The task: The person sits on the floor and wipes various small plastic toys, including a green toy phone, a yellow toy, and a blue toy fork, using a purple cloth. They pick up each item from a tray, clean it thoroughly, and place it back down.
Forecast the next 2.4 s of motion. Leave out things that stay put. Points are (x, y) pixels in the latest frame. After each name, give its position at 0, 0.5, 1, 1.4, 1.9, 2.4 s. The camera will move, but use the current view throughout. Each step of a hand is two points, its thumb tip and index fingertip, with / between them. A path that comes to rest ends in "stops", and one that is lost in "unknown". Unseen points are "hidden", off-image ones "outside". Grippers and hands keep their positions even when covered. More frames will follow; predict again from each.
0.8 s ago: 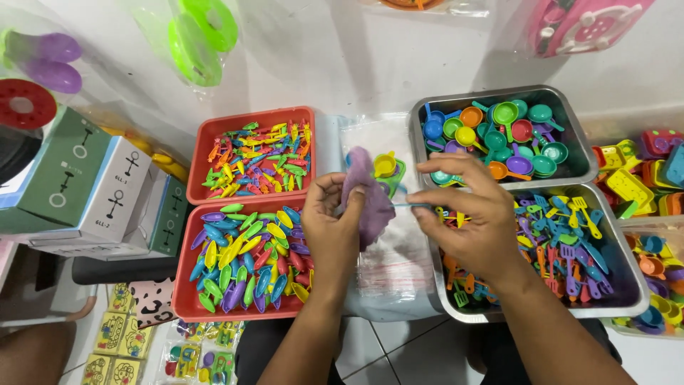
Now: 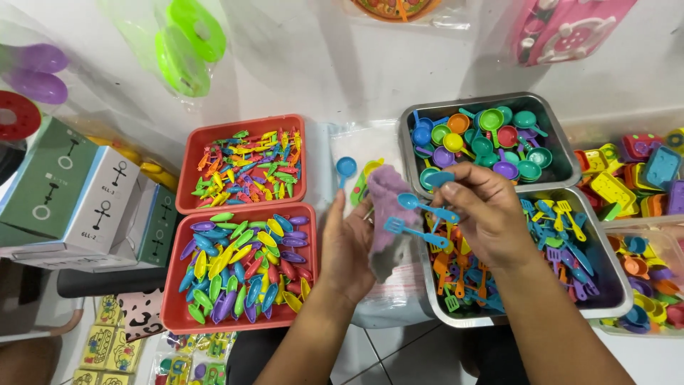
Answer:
purple cloth: (389, 212) (382, 226) (400, 243) (369, 223) (374, 239) (288, 214)
bunch of blue toy cutlery: (425, 214) (425, 215) (420, 219) (397, 204) (398, 204) (413, 192)
left hand: (338, 193)/(385, 188) (373, 204)/(394, 213) (389, 241)/(405, 237) (378, 219)/(382, 208) (385, 229)/(383, 213) (235, 194)/(269, 176)
right hand: (451, 186)/(443, 182) (436, 197)/(424, 193) (416, 193)/(411, 185) (409, 217)/(407, 171) (407, 213)/(409, 169) (427, 196)/(426, 169)

